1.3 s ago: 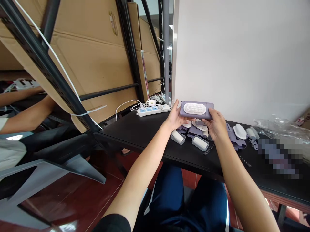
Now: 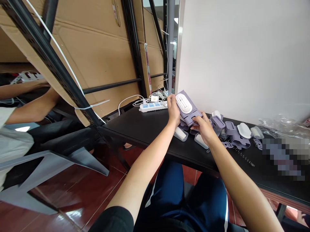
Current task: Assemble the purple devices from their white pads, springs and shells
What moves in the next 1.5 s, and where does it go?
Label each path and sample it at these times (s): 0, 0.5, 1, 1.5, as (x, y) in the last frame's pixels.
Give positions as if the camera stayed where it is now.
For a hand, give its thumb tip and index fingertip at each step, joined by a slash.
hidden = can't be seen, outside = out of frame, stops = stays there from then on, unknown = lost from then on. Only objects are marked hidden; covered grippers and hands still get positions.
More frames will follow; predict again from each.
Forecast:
purple device with white oval pad: (185, 106) (167, 100) (168, 110) (168, 120)
left hand: (172, 95)/(175, 98) (157, 97)/(159, 95) unknown
right hand: (193, 118)/(193, 113) (194, 116)/(197, 111) (197, 113)/(200, 108) (196, 113)/(198, 107)

